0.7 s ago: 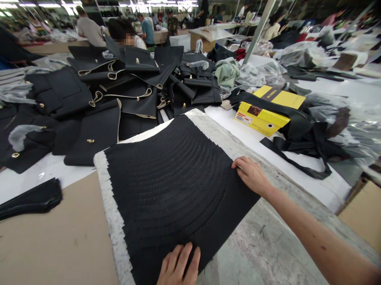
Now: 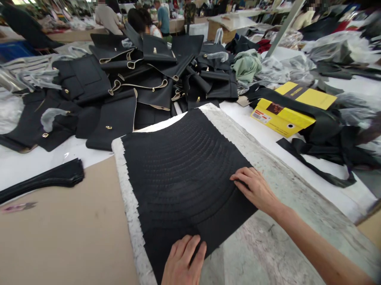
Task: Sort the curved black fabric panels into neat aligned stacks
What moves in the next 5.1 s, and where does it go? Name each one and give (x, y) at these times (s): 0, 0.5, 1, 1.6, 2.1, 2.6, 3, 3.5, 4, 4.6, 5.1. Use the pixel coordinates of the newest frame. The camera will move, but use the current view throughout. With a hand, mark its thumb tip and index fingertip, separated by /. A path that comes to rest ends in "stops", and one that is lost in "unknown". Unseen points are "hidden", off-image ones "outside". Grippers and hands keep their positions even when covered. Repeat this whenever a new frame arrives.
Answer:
curved black fabric panel: (213, 229) (224, 232) (220, 232) (214, 236) (209, 240) (221, 228) stops
left hand: (196, 256)/(204, 244) (197, 261)/(201, 243) (195, 255)/(197, 240) (144, 229)/(151, 220) (138, 236)/(144, 223) (124, 217)/(133, 208) (121, 220)/(136, 204) (114, 222)/(129, 206) (86, 273)/(104, 255) unknown
right hand: (236, 181)/(231, 181) (206, 210)/(204, 211) (201, 208)/(204, 211) (199, 210)/(196, 208) (192, 215)/(187, 202) (161, 218)/(157, 210) (150, 201)/(149, 199) (147, 200)/(145, 199) (124, 228)/(115, 226) unknown

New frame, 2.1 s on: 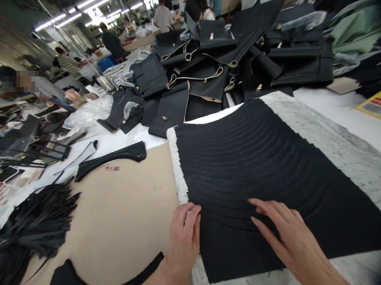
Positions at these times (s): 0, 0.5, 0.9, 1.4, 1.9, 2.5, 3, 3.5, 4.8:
curved black fabric panel: (262, 253) (282, 247) (282, 247) (282, 247) (282, 247) (282, 247) (282, 247) hidden hidden
curved black fabric panel: (116, 283) (116, 283) (116, 283) (116, 283) (116, 283) (116, 283) outside outside outside
left hand: (195, 218)/(201, 209) (180, 197)/(188, 191) (176, 198)/(190, 189) (172, 198)/(183, 189) (154, 229)/(166, 221) unknown
right hand: (257, 220)/(250, 204) (217, 210)/(212, 201) (202, 190)/(201, 188) (200, 188)/(197, 186) (183, 206)/(175, 202) unknown

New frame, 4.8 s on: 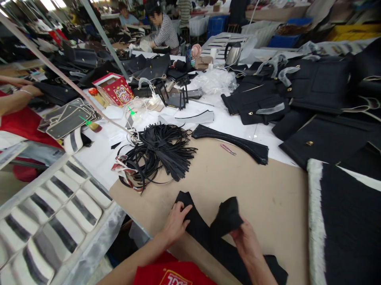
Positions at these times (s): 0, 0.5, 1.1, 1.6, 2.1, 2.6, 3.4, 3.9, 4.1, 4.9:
curved black fabric panel: (223, 226) (250, 219) (295, 209) (238, 193) (228, 195) (241, 183) (239, 186) stops
curved black fabric panel: hidden (224, 238) (224, 238) (224, 238) (224, 238) (224, 238) (224, 238) (224, 238) (224, 238) (221, 247)
left hand: (187, 221)/(192, 206) (189, 223)/(194, 211) (221, 186)/(218, 183) (206, 177)/(203, 178) unknown

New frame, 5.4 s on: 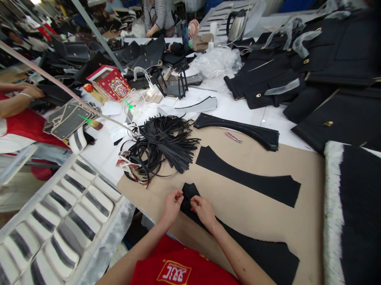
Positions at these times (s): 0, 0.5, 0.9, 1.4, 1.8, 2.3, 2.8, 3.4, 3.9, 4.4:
curved black fabric panel: (235, 241) (239, 247) (263, 260) (302, 267) (348, 275) hidden (266, 210) (280, 193) (273, 202) (327, 168)
left hand: (183, 197)/(183, 195) (179, 200)/(182, 195) (194, 207)/(199, 199) (198, 216)/(202, 207) (209, 214)/(211, 210) (232, 215)/(226, 209) (191, 193)/(189, 190) (190, 187)/(187, 183) (195, 187)/(191, 186) (204, 171)/(199, 170)
right hand: (193, 202)/(191, 206) (199, 202)/(198, 206) (211, 202)/(211, 206) unknown

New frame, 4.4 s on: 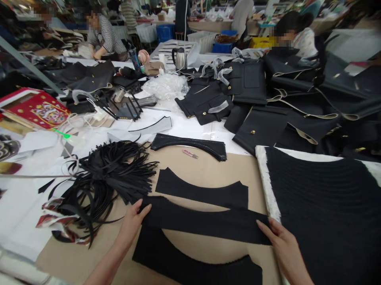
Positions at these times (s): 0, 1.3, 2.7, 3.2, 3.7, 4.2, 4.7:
curved black fabric panel: (202, 222) (204, 202) (199, 200) (199, 201) (200, 201) stops
curved black fabric panel: (193, 272) (193, 272) (193, 272) (193, 272) (193, 272) (193, 272) (200, 284)
left hand: (154, 206)/(152, 204) (164, 187)/(161, 190) (172, 186)/(168, 179) (181, 193)/(179, 186) (177, 187)/(174, 182) (171, 187)/(171, 182) (126, 246)/(126, 249)
right hand: (258, 224)/(258, 223) (246, 201)/(248, 206) (247, 201)/(247, 204) (246, 199)/(254, 198) (241, 199)/(240, 196) (241, 200)/(241, 196) (139, 260)/(140, 245)

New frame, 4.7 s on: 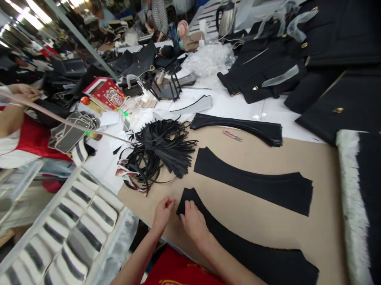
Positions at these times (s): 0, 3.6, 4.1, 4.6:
curved black fabric panel: (239, 253) (249, 190) (241, 187) (246, 190)
left hand: (174, 202)/(175, 204) (206, 166)/(203, 166) (205, 162)/(199, 164) (204, 166)/(200, 163)

